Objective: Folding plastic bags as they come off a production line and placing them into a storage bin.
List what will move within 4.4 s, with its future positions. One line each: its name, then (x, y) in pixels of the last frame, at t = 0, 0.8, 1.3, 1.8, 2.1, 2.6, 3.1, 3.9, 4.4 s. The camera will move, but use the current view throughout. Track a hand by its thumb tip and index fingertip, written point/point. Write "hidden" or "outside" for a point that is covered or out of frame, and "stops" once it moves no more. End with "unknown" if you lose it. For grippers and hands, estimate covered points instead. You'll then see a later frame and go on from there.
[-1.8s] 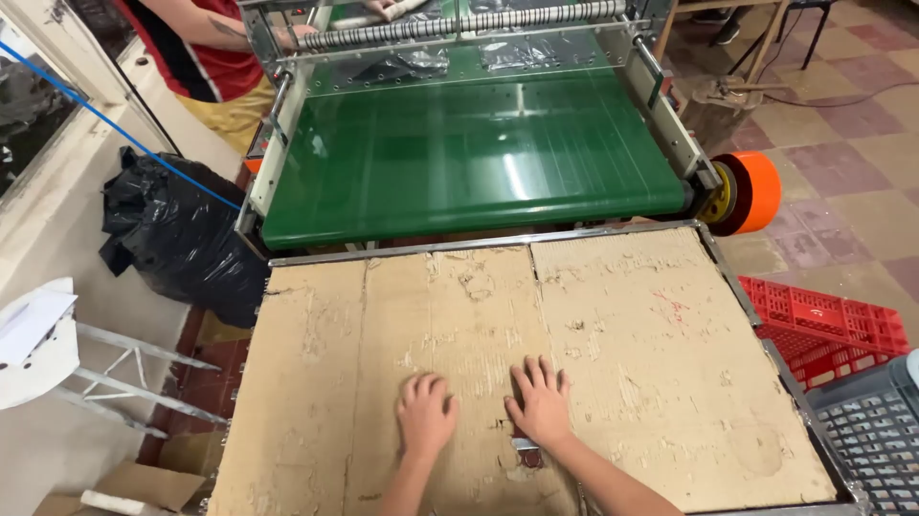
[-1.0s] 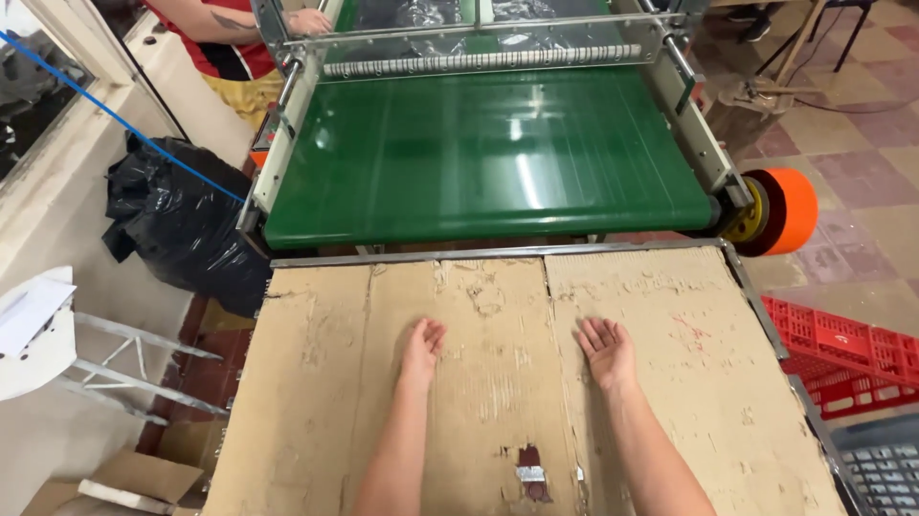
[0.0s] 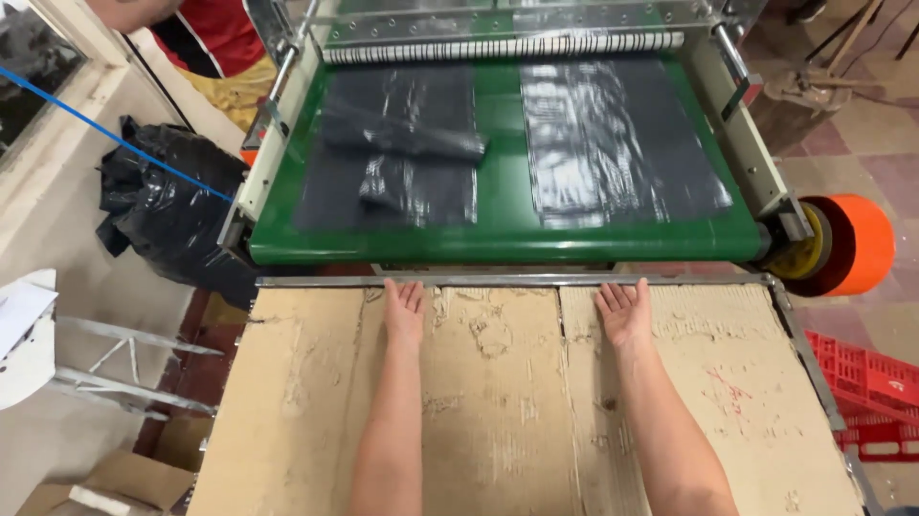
stack of black plastic bags: (395, 146) outside outside outside outside outside outside (347, 431) (371, 437)
left hand: (383, 278)/(401, 281) outside outside/(370, 471) outside/(344, 499) outside outside outside (268, 371)/(261, 376) (341, 412)/(340, 395)
right hand: (645, 279)/(624, 283) outside outside outside outside outside outside (451, 327)/(460, 316) (445, 317)/(445, 277)

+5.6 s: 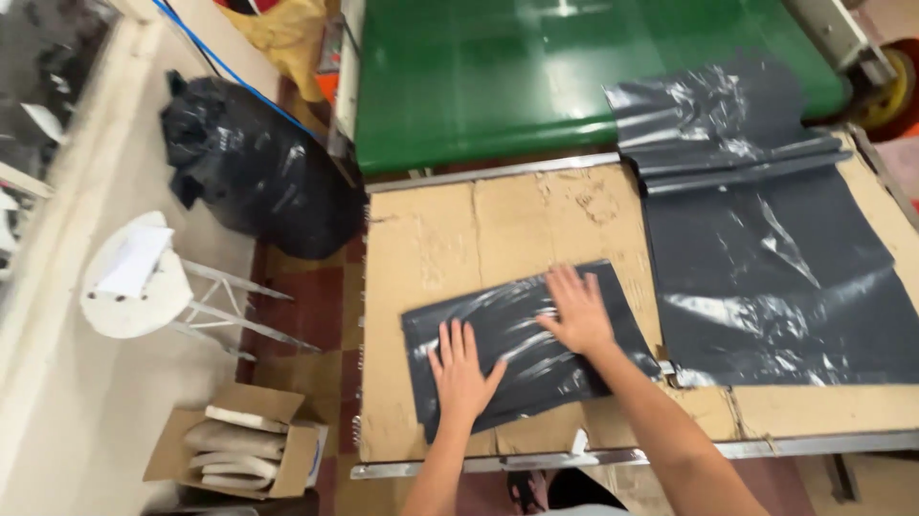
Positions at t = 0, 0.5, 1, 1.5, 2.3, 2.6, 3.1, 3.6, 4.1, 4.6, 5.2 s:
stack of black plastic bags: (520, 347) (524, 372) (560, 359) (533, 360) stops
stack of black plastic bags: (761, 229) (761, 229) (761, 229) (722, 239) (726, 215) (789, 254) (839, 386) (713, 309) (719, 309) (731, 345) (748, 343)
left hand: (503, 366)/(469, 327) (517, 463)/(504, 461) (493, 343)/(481, 352) (637, 366)/(636, 323) (692, 317)/(706, 301) (711, 366)/(735, 345) (862, 495)/(848, 473) (644, 238)/(624, 237) (711, 249)/(699, 249) (648, 264)/(627, 259) (704, 421)/(696, 416)
right hand: (532, 317)/(546, 273) (538, 461)/(521, 441) (611, 392)/(595, 389) (851, 326)/(887, 322) (867, 299)/(889, 277) outside outside (826, 206)/(823, 205) (783, 205)/(783, 170) (890, 356)/(889, 353) (767, 429)/(758, 392)

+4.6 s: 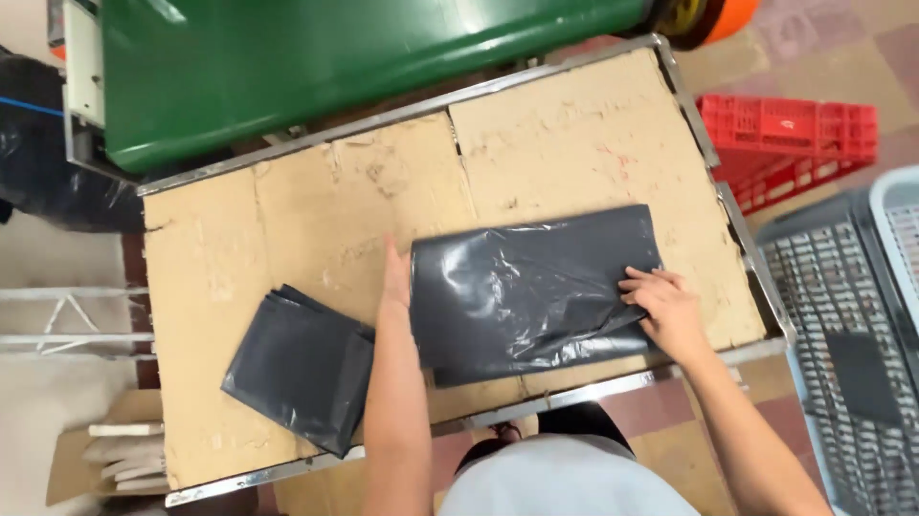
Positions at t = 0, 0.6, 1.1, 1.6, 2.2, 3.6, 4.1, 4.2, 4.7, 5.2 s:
stack of black plastic bags: (304, 368) (304, 368) (304, 368) (304, 368) (304, 368) (367, 388) (864, 359) outside outside (861, 267)
stack of black plastic bags: (534, 295) (547, 307) (580, 320) (607, 301) (487, 334) (377, 375) (874, 352) outside outside (868, 267)
left hand: (424, 236)/(415, 228) (483, 387)/(477, 383) (536, 265)/(540, 309) (549, 270)/(530, 250) (388, 394)/(388, 355) (338, 359)/(345, 338) (748, 358)/(750, 303) (839, 350)/(844, 305) (915, 383)/outside outside
right hand: (631, 305)/(627, 304) (532, 388)/(516, 358) (605, 384)/(595, 385) (641, 349)/(620, 346) (540, 335)/(534, 294) (388, 430)/(411, 346) outside outside outside (900, 290)/(882, 295)

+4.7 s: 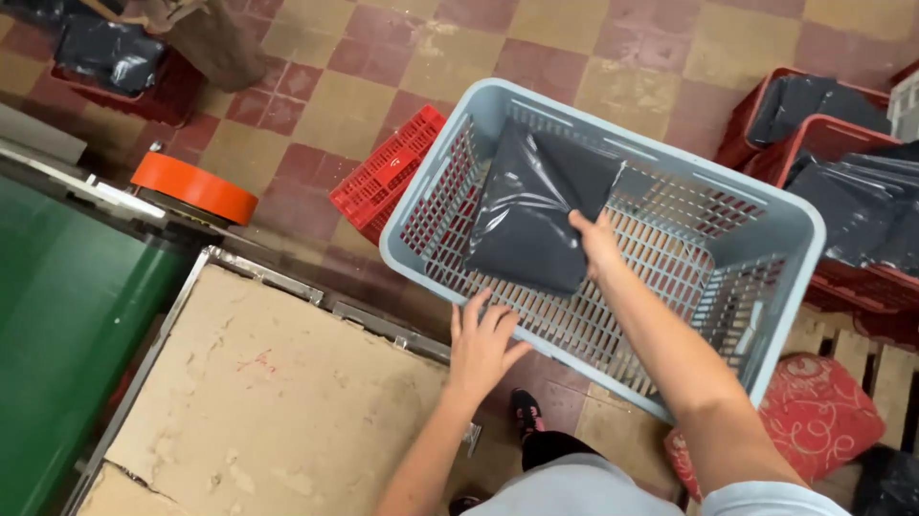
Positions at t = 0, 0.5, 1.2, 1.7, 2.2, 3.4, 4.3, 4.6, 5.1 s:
stack of black plastic bags: (543, 209) (509, 221) (501, 243) (501, 243) (501, 243) (501, 243) hidden hidden hidden
stack of black plastic bags: (546, 205) (511, 218) (501, 239) (501, 239) (501, 239) (501, 239) hidden hidden hidden
left hand: (533, 346)/(518, 318) (545, 339)/(526, 321) (428, 454)/(417, 430) unknown
right hand: (567, 207)/(577, 198) (534, 219)/(538, 224) (550, 260)/(559, 243) outside outside outside outside stops

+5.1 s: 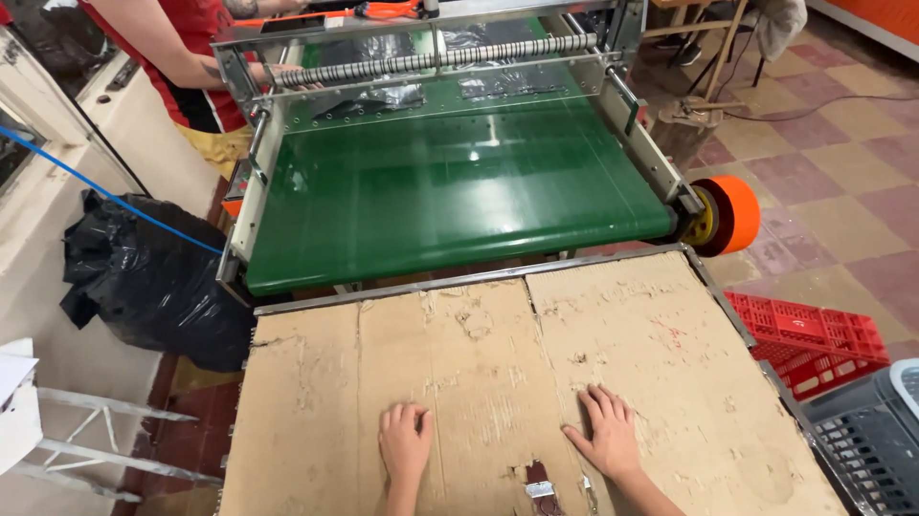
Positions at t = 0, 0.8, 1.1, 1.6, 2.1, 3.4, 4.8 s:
stack of black plastic bags: hidden hidden hidden hidden hidden (379, 160) (356, 416)
left hand: (428, 415)/(424, 419) (426, 414)/(424, 419) (425, 414)/(424, 418) (426, 413)/(424, 417) (425, 413)/(424, 418) (381, 291)/(394, 299) outside/(340, 515)
right hand: (564, 427)/(581, 391) (564, 427)/(580, 391) (563, 426)/(580, 390) (564, 425)/(581, 390) (564, 425)/(581, 390) (590, 275)/(582, 280) (475, 452)/(495, 453)

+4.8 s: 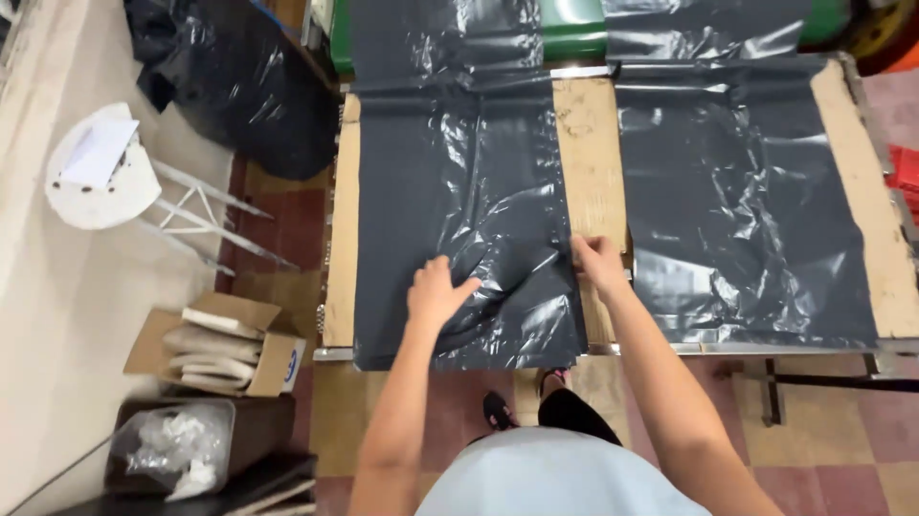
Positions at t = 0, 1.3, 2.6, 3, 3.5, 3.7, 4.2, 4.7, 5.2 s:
stack of black plastic bags: (462, 186) (453, 241) (483, 189) (484, 193) (481, 233) (480, 238) (479, 237) (481, 285) (490, 258)
left hand: (477, 287)/(449, 265) (318, 448)/(333, 401) (415, 177)/(397, 166) (442, 150)/(459, 163) (369, 199)/(373, 201) (412, 204)/(389, 191) (444, 245)/(416, 212) (478, 331)/(470, 333) (431, 269)/(426, 276)
right hand: (570, 237)/(584, 244) (607, 336)/(571, 315) (542, 100)/(553, 59) (533, 114)/(530, 104) (566, 258)/(552, 240) (513, 250)/(515, 215) (513, 196)/(538, 155) (490, 351)/(482, 340) (546, 286)/(542, 288)

